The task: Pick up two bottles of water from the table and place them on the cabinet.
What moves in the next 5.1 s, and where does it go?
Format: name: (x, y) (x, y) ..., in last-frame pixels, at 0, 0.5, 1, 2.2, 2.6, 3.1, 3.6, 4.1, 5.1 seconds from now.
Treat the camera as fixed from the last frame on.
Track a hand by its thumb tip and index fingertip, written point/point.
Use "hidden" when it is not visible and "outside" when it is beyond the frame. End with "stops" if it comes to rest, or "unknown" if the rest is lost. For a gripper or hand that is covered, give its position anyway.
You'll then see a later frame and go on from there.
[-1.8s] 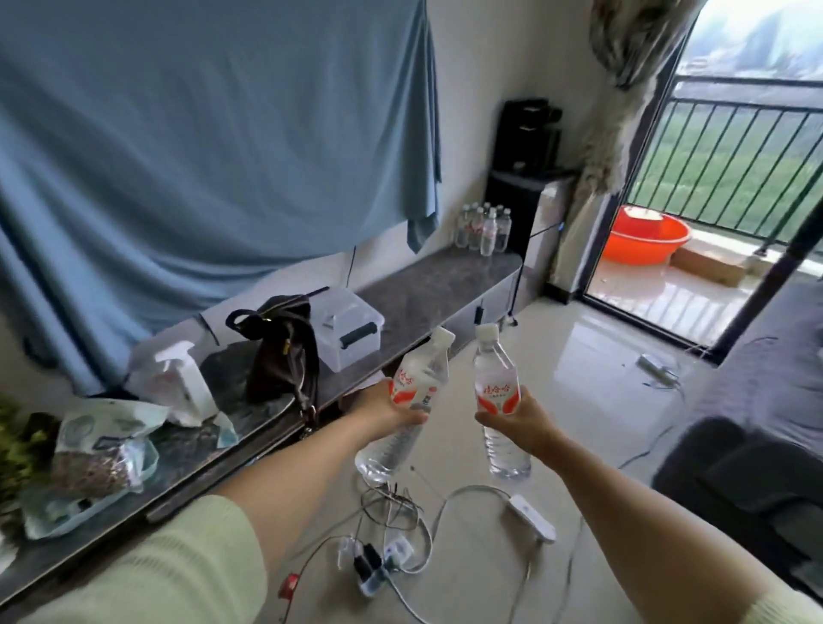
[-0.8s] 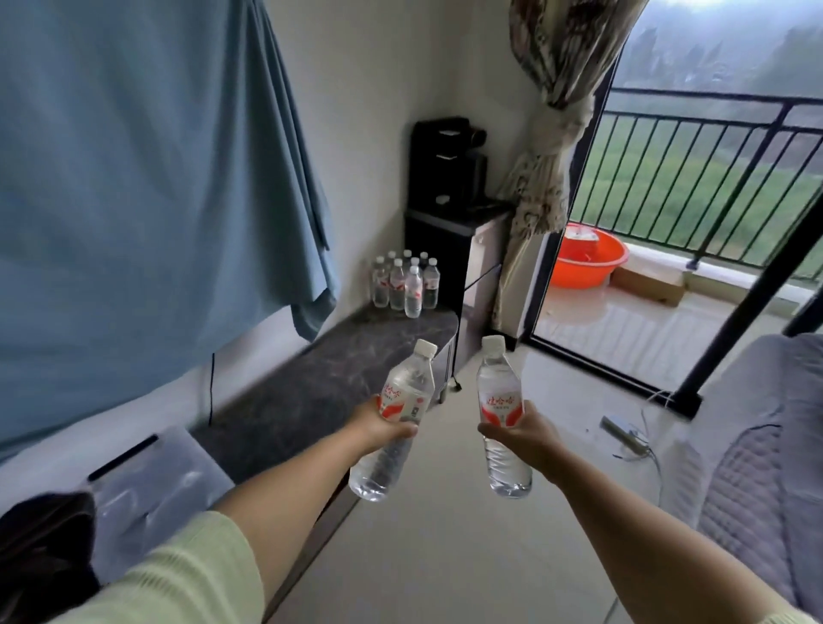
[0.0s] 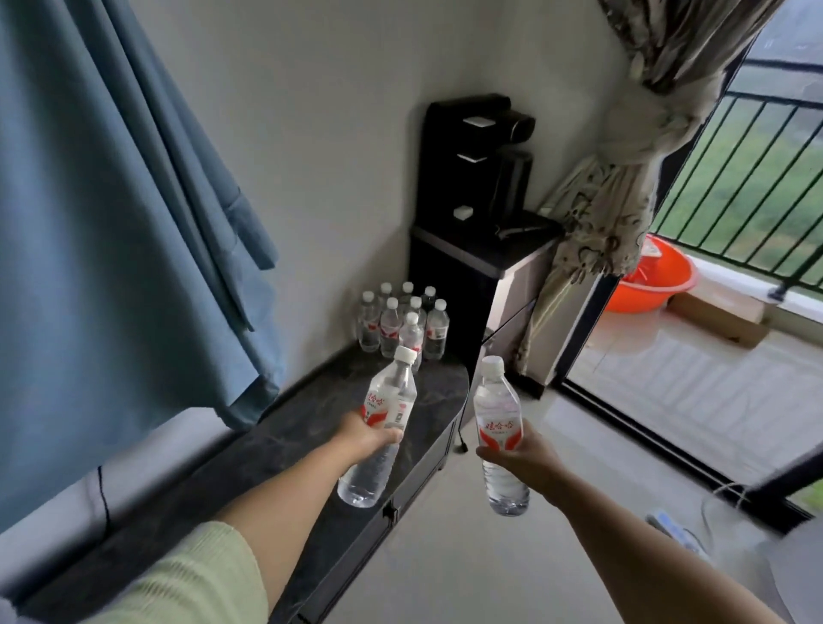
clear water bottle with red label: (379, 427) (390, 370) (386, 339) (388, 346) (388, 346) (388, 346) (388, 346) (388, 346) hidden
clear water bottle with red label: (500, 436) (468, 362) (440, 335) (435, 340) (435, 340) (435, 340) (435, 340) hidden hidden
left hand: (406, 431)/(385, 421) (409, 370)/(391, 368) (398, 347)/(383, 343) (402, 273)/(379, 254) (418, 213)/(402, 192) (377, 178)/(363, 161) (324, 193)/(304, 178) (301, 264)/(266, 252) unknown
right hand: (477, 452)/(489, 428) (453, 378)/(465, 364) (426, 349)/(439, 339) (449, 287)/(465, 266) (466, 209)/(472, 198) (426, 174)/(429, 162) (358, 183)/(356, 174) (321, 234)/(307, 226) outside

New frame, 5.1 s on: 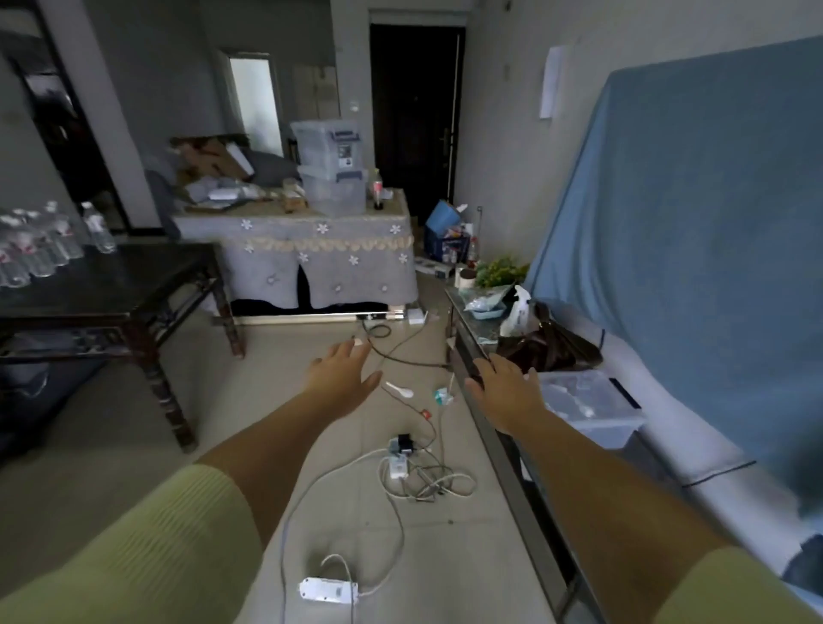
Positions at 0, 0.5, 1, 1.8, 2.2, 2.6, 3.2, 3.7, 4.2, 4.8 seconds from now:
clear water bottle with red label: (9, 260) (9, 260) (9, 260) (9, 260) (9, 260) (9, 260) (9, 260) (9, 260) outside outside
clear water bottle with red label: (33, 250) (33, 250) (33, 250) (33, 250) (33, 250) (33, 250) (33, 250) (33, 250) (0, 259) (14, 264)
left hand: (379, 370)/(367, 341) (351, 329)/(339, 311) (364, 293)/(349, 282) (257, 252)/(242, 250) (212, 241)/(196, 240) (189, 235)/(173, 236) (99, 241)/(78, 244) (36, 262)/(12, 268) outside (9, 276)/outside
right hand: (470, 377)/(478, 361) (421, 331)/(425, 326) (416, 285)/(416, 282) (297, 246)/(296, 243) (250, 237)/(249, 236) (223, 227)/(220, 227) (139, 230)/(135, 230) (61, 249)/(52, 244) (6, 271)/(7, 263) (14, 273)/(13, 267)

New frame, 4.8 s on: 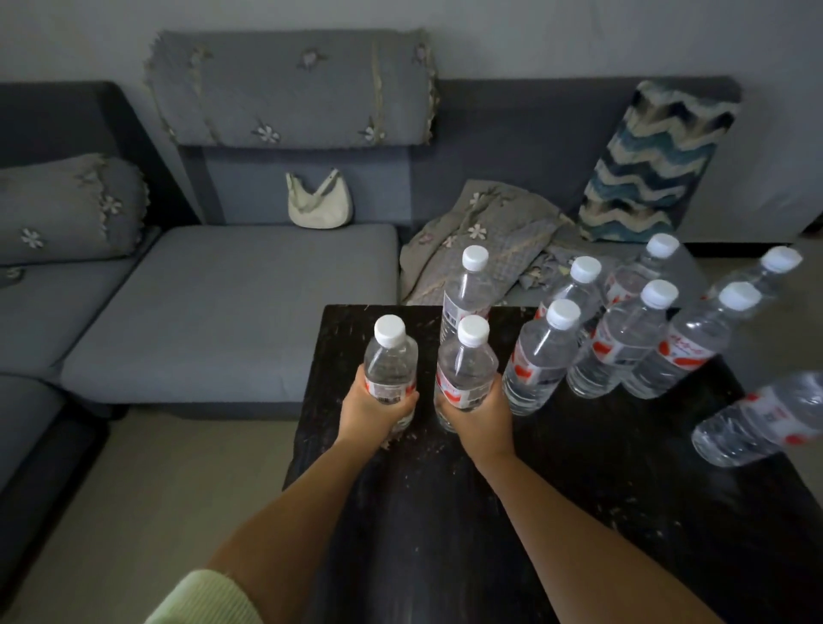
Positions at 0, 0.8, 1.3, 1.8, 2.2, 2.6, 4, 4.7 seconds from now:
clear water bottle with red label: (390, 373) outside hidden hidden hidden hidden hidden hidden
clear water bottle with red label: (465, 376) outside hidden hidden hidden hidden hidden hidden
left hand: (419, 397)/(386, 364) outside unknown
right hand: (436, 396)/(469, 368) outside unknown

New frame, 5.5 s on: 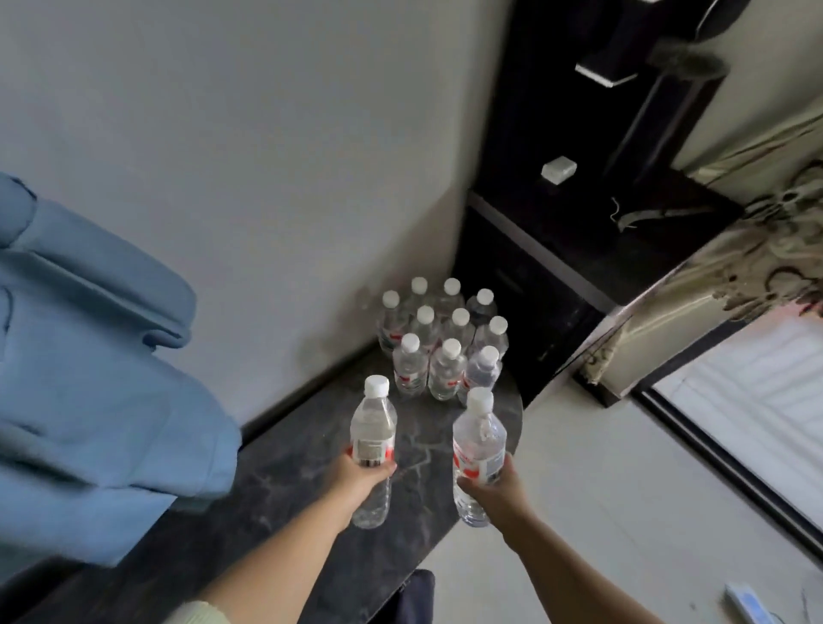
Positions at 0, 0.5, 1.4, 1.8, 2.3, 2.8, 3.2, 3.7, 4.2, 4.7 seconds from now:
clear water bottle with red label: (373, 452) (368, 352) (377, 350) (377, 350) (377, 350) (377, 350) (377, 350) hidden hidden hidden
clear water bottle with red label: (478, 457) (427, 389) (421, 391) (421, 391) (421, 391) (421, 391) (421, 391) hidden hidden hidden
left hand: (399, 465)/(376, 450) (388, 367)/(369, 351) (389, 391)/(363, 365) (417, 334)/(390, 307) (465, 201)/(429, 178) (400, 147)/(371, 136) (313, 237)/(269, 234) outside unknown
right hand: (454, 482)/(477, 456) (407, 393)/(435, 386) (412, 416)/(452, 401) (477, 360)/(515, 337) (526, 218)/(558, 186) (461, 172)/(479, 146) (386, 224)/(385, 198) (214, 469)/(189, 417) unknown

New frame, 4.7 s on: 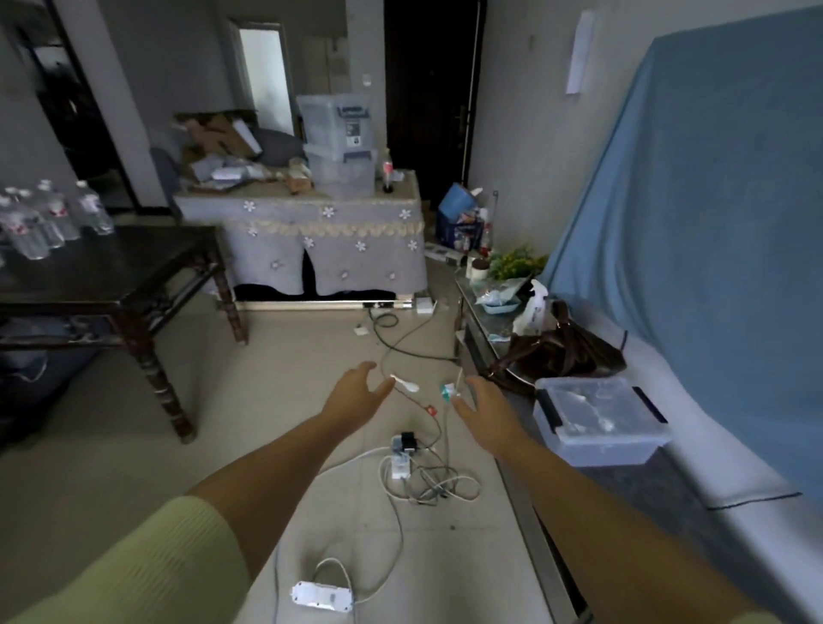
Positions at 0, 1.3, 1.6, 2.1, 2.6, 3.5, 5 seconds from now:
clear water bottle with red label: (23, 229) (23, 229) (23, 229) (23, 229) (23, 229) (23, 229) (97, 226)
clear water bottle with red label: (94, 208) (94, 208) (94, 208) (94, 208) (94, 208) (94, 208) (139, 215)
left hand: (391, 380)/(373, 365) (242, 254)/(222, 257) (216, 242)/(199, 246) (191, 223)/(175, 228) (141, 217)/(126, 223) (54, 232)/(33, 241) (103, 224)/(93, 228)
right hand: (453, 398)/(461, 382) (285, 251)/(286, 248) (255, 239)/(256, 239) (222, 214)/(223, 215) (179, 210)/(181, 210) (91, 219)/(95, 223) (134, 222)/(137, 223)

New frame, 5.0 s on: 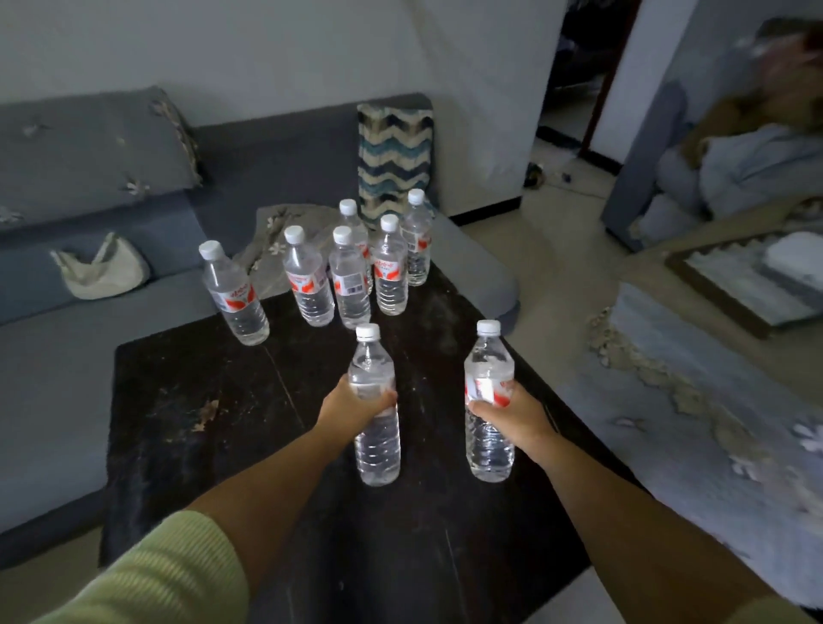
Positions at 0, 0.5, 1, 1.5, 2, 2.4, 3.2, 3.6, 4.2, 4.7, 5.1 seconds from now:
clear water bottle with red label: (374, 405) (610, 514) outside hidden hidden hidden hidden hidden hidden hidden hidden
clear water bottle with red label: (489, 401) outside hidden hidden hidden hidden hidden hidden hidden hidden hidden
left hand: (396, 395)/(380, 379) (653, 528)/(632, 498) outside unknown
right hand: (469, 404)/(482, 389) (747, 617)/(767, 607) unknown

